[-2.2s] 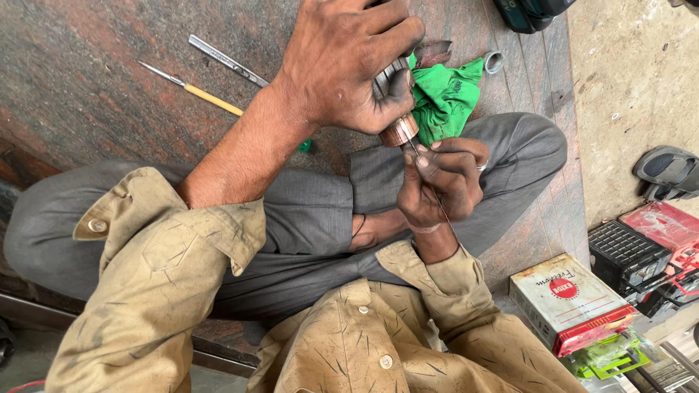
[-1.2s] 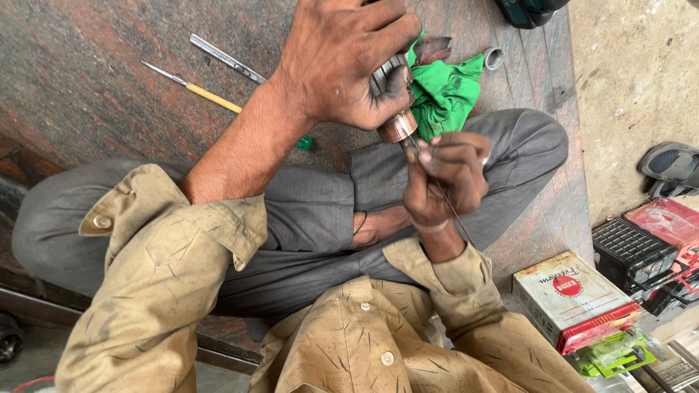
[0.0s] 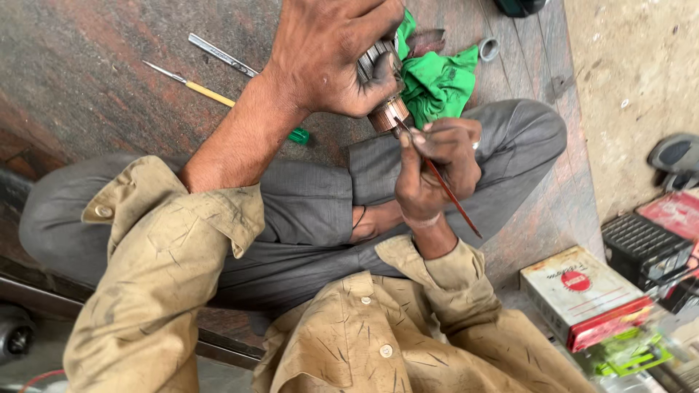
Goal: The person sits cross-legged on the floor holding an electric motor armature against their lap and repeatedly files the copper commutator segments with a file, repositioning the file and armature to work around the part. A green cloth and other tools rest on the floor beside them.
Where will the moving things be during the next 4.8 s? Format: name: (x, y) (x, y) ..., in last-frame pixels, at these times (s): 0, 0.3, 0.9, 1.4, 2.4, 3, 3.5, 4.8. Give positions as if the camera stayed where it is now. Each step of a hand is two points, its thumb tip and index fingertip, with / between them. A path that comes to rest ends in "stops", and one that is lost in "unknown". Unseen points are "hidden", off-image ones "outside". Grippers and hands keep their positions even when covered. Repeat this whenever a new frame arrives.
red hacksaw blade: (438, 177) (431, 182) (425, 181) (430, 190) (440, 181) (473, 147) (434, 171) (425, 177)
left hand: (379, 75)/(376, 26) (372, 79)/(381, 29) (375, 77)/(380, 31) (375, 79)/(380, 28) (371, 78)/(381, 26) (361, 68)/(385, 18) (363, 62)/(387, 20) (377, 77)/(381, 28)
right hand: (403, 125)/(418, 141) (397, 130)/(411, 150) (395, 133)/(404, 149) (397, 131)/(407, 148) (404, 133)/(422, 148) (408, 122)/(430, 131) (401, 129)/(414, 139) (394, 128)/(412, 154)

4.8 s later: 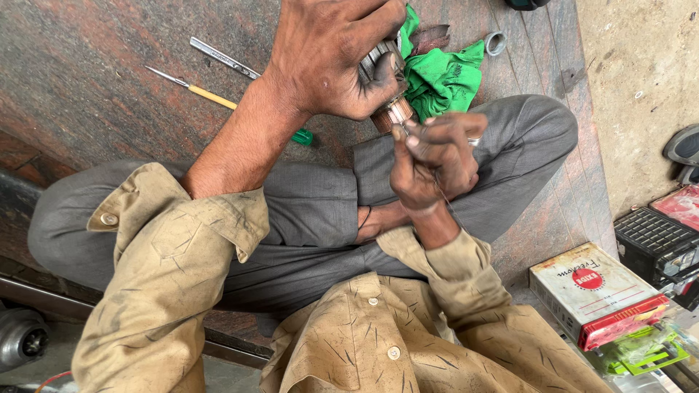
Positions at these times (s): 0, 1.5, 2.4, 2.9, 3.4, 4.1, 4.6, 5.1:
motor armature with copper commutator: (372, 58) (372, 68) (356, 64) (358, 60) (354, 53) stops
red hacksaw blade: (431, 177) (482, 184) (479, 193) (453, 195) (443, 188) (448, 181) (448, 183) (435, 168)
left hand: (381, 76)/(384, 25) (373, 83)/(388, 29) (370, 96)/(387, 50) (390, 82)/(407, 19) (380, 68)/(402, 19) (391, 64)/(397, 13) (386, 65)/(399, 13) (386, 67)/(398, 13)
right hand: (399, 127)/(418, 154) (416, 145)/(439, 156) (425, 155)/(444, 158) (419, 149)/(437, 164) (415, 141)/(432, 156) (415, 140)/(432, 153) (410, 140)/(428, 153) (408, 126)/(424, 139)

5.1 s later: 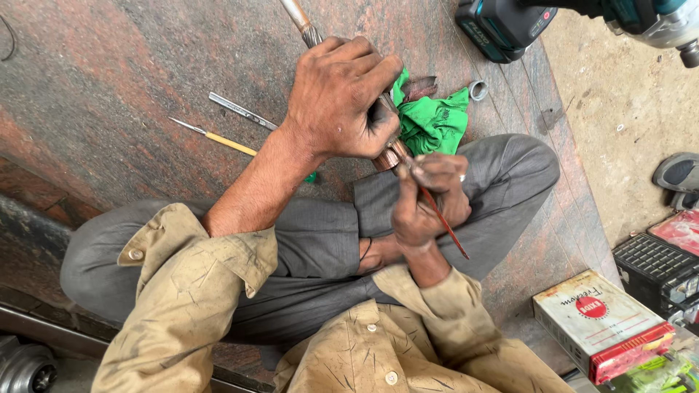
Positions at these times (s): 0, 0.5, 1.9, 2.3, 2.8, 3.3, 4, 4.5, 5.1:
red hacksaw blade: (430, 202) (433, 202) (425, 205) (425, 206) (434, 216) (432, 212) (450, 207) (470, 196) (449, 220)
right hand: (404, 163)/(419, 175) (406, 166)/(421, 179) (397, 164)/(411, 180) (398, 165)/(410, 180) (403, 169)/(417, 185) (401, 166)/(416, 179) (411, 168)/(426, 177) (419, 170)/(441, 176) (410, 173)/(429, 185)

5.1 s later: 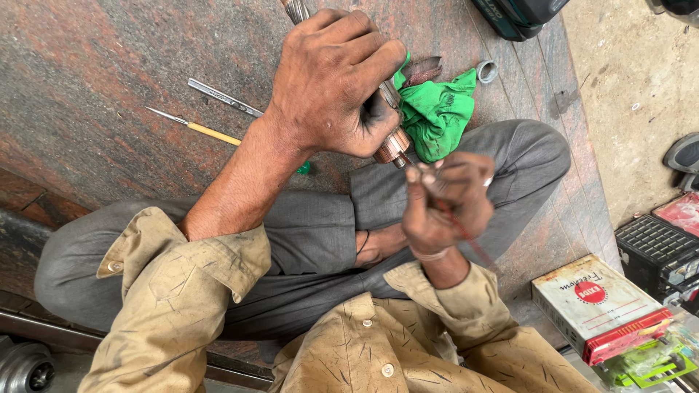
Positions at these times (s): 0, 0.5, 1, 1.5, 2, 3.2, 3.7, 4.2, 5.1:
red hacksaw blade: (451, 215) (448, 208) (443, 197) (443, 190) (430, 189) (465, 201) (442, 196) (452, 218) (469, 218)
left hand: (373, 105)/(386, 60) (377, 109)/(383, 59) (373, 104)/(385, 60) (375, 108)/(389, 60) (362, 94)/(383, 55) (365, 100)/(383, 60) (370, 104)/(381, 60) (380, 112)/(401, 54) (389, 142)/(390, 88)
right hand: (411, 165)/(430, 178) (405, 160)/(425, 178) (404, 156)/(425, 170) (405, 149)/(426, 165) (397, 144)/(416, 160) (411, 157)/(435, 169) (402, 148)/(425, 164) (402, 181)/(420, 188) (444, 199)/(449, 184)

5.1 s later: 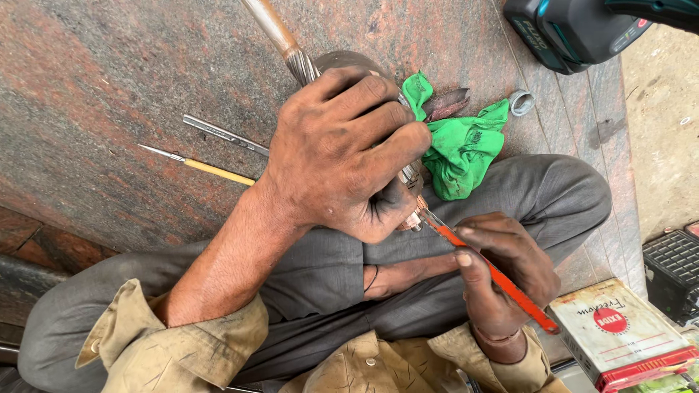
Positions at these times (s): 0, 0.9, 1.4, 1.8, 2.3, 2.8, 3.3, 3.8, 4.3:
motor armature with copper commutator: (360, 142) (349, 134) (351, 134) (350, 129) (360, 119) (368, 114) (374, 107) (376, 105) (378, 104)
red hacksaw blade: (489, 271) (450, 271) (484, 268) (494, 249) (470, 256) (466, 263) (460, 253) (469, 254) (458, 257)
left hand: (405, 193)/(409, 141) (382, 164)/(392, 121) (379, 165)/(379, 135) (397, 164)/(394, 122) (397, 178)/(405, 123) (405, 165)/(408, 118) (408, 138)/(408, 100) (407, 127)/(404, 101) (406, 130)/(407, 100)
right hand: (462, 246)/(469, 230) (416, 228)/(416, 219) (459, 247)/(472, 232) (467, 231)/(483, 213) (446, 234)/(460, 218) (439, 230)/(456, 236) (439, 216)/(448, 227) (446, 223)/(466, 234) (435, 211)/(449, 229)

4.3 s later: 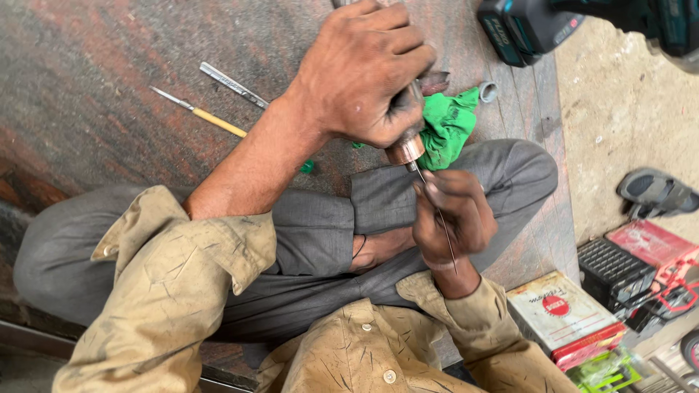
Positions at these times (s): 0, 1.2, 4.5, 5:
motor armature with copper commutator: (378, 74) (366, 71) (386, 88) (386, 88)
red hacksaw blade: (440, 216) (435, 208) (436, 198) (437, 206)
left hand: (400, 100)/(403, 72) (379, 97)/(384, 69) unknown
right hand: (419, 178)/(433, 190) (418, 176)/(431, 188) (423, 175)/(432, 172) (420, 177)/(426, 172)

